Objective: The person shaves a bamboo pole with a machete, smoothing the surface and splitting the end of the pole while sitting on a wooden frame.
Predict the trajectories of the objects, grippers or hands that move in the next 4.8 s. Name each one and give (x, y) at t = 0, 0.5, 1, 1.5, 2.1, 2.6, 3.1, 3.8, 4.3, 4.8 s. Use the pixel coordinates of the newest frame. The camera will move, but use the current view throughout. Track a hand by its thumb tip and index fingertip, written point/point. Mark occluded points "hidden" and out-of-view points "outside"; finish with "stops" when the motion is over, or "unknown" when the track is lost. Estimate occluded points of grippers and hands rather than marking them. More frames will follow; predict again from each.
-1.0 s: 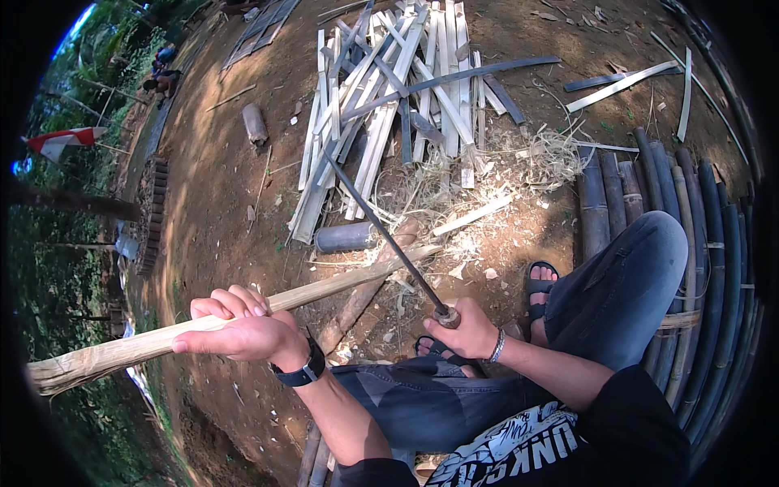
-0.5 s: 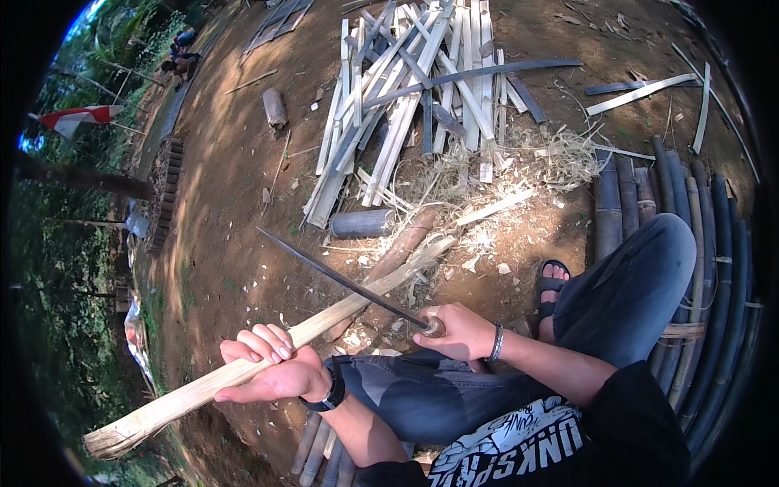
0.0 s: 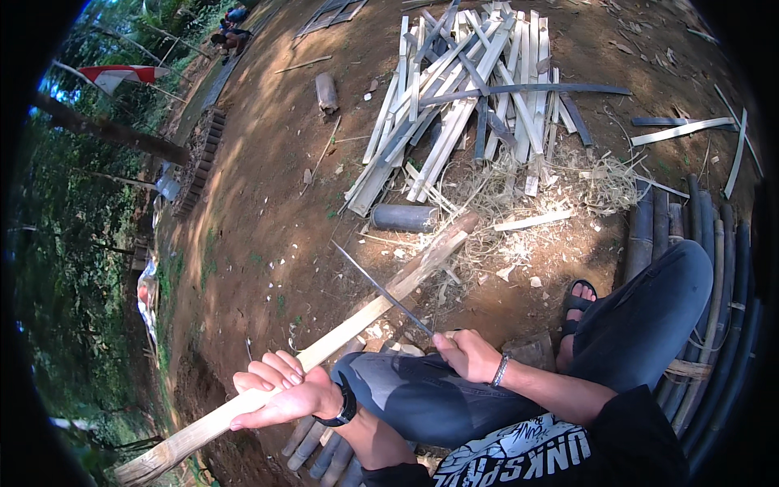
long pale split bamboo strip: (321, 349) (322, 353) (334, 342) (336, 337) (340, 335) (341, 333) (341, 331) (339, 332) (333, 330) (337, 321)
machete: (396, 303) (420, 283) (412, 291) (417, 275) (428, 265) (419, 274) (437, 261) (456, 256) (433, 261) (412, 275)
left hand: (230, 426)/(265, 388) (233, 437)/(268, 396) (232, 436)/(271, 390) (228, 432)/(266, 391) (226, 432)/(268, 389) (226, 431)/(269, 388) (224, 428)/(267, 383) (222, 425)/(263, 383) (219, 421)/(262, 377) (212, 414)/(258, 375)
right hand: (434, 341)/(444, 354) (448, 323)/(459, 347) (449, 319)/(463, 345) (447, 309)/(466, 334) (448, 300)/(474, 325) (447, 302)/(474, 324) (456, 294)/(475, 321) (470, 273)/(489, 302) (460, 289)/(480, 318) (445, 310)/(465, 330)

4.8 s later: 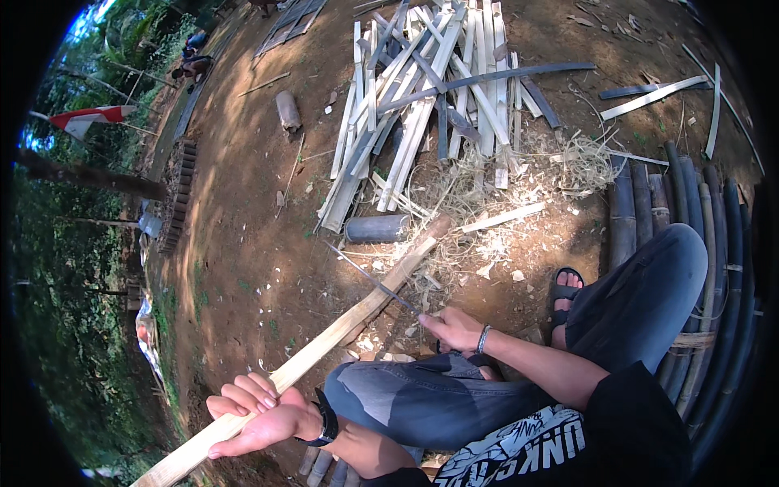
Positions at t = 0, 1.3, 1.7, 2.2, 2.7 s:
long pale split bamboo strip: (307, 356) (294, 347) (284, 345) (248, 234) (254, 193)
machete: (387, 290) (407, 269) (402, 274) (468, 213) (485, 155)
left hand: (208, 453)/(242, 413) (187, 429)/(225, 394) (182, 418)/(218, 381) (135, 221)/(183, 218) (154, 155)/(190, 152)
right hand: (424, 321)/(449, 336) (431, 298)/(450, 314) (431, 307)/(455, 316) (495, 258)/(512, 254) (549, 217)/(555, 199)

